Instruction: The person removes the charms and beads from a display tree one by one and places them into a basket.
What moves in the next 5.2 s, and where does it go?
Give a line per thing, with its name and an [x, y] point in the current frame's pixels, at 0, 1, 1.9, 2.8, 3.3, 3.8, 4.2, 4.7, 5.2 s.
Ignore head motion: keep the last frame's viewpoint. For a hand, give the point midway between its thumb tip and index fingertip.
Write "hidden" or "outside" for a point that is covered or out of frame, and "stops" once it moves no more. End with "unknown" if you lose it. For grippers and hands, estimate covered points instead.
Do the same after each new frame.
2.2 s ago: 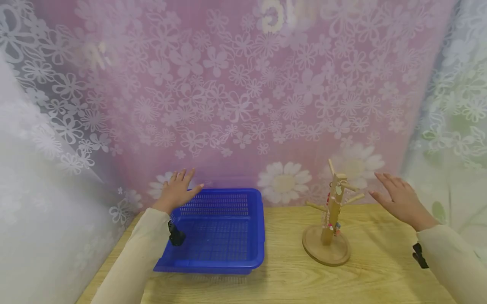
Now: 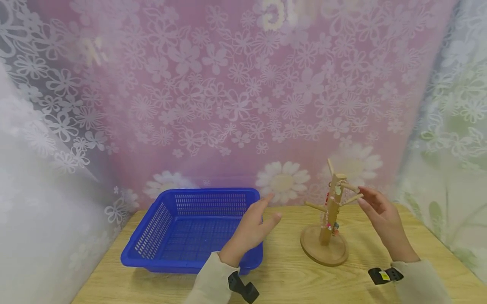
pink bead bracelet with charm: [326, 219] [326, 219] [326, 219] [327, 217] [326, 216] [324, 215] [321, 214] [317, 212] [313, 210]
left hand: [283, 201] [320, 219] [325, 220] [334, 217] [333, 217] [329, 212] [325, 210] [322, 207] [317, 203]

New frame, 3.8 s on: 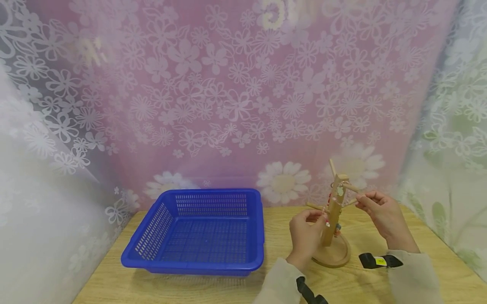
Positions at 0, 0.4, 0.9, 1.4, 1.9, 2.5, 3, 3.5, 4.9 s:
pink bead bracelet with charm: [326, 216] [322, 215] [319, 213] [314, 211] [310, 209] [285, 205] [261, 209] [245, 210] [211, 209]
left hand: [331, 213] [327, 211] [323, 208] [318, 204] [314, 199] [292, 196] [268, 198] [251, 200] [216, 201]

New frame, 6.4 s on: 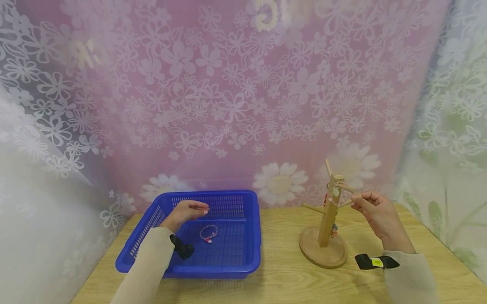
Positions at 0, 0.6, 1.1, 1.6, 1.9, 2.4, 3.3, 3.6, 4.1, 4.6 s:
left hand: [214, 209] [232, 199] [261, 196] [289, 192] [308, 194] [328, 194] [340, 195] [339, 194] [337, 192] [341, 187]

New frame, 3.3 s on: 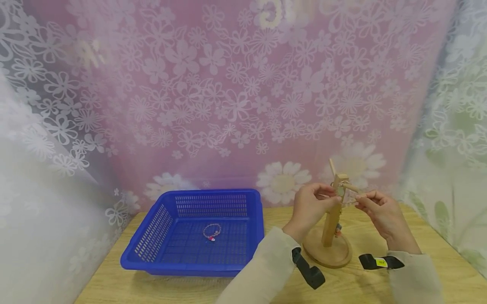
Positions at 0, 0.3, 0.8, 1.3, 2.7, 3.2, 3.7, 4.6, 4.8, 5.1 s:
pale pink crystal bead bracelet: [341, 192] [341, 192] [341, 193] [342, 193] [353, 192] [360, 195] [350, 199] [287, 205] [274, 210] [257, 215]
left hand: [344, 194] [343, 193] [341, 191] [345, 186] [356, 183] [362, 185] [350, 189] [290, 196] [278, 201] [261, 207]

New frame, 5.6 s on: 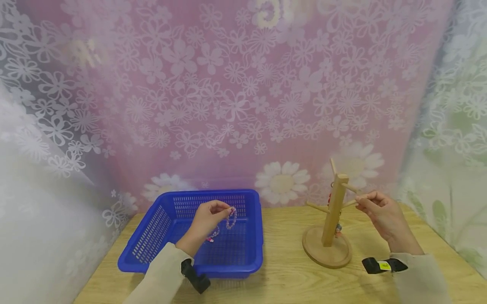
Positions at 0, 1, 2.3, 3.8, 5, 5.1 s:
pale pink crystal bead bracelet: [231, 218] [216, 215] [217, 224] stops
wooden display tree: [333, 219] [323, 218] [317, 218] stops
left hand: [236, 209] [220, 205] [223, 205] [269, 213] [323, 232] [323, 233]
right hand: [362, 199] [353, 205] [342, 169] [339, 167] [349, 173] [350, 174]

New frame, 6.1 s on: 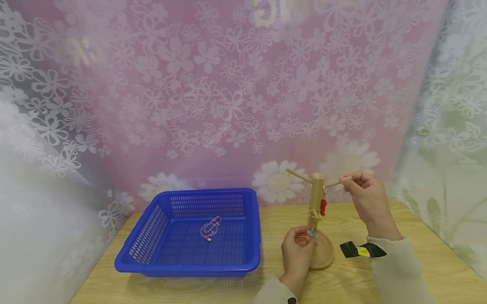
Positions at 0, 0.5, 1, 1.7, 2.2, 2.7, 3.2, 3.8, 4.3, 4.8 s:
blue and orange charm keychain: [311, 234] [311, 233] [309, 234] [310, 235] [313, 233] [312, 232] [315, 232] [314, 227] [307, 221] [290, 215]
left hand: [317, 234] [317, 234] [315, 237] [317, 237] [320, 236] [320, 235] [322, 234] [322, 231] [314, 224] [296, 218]

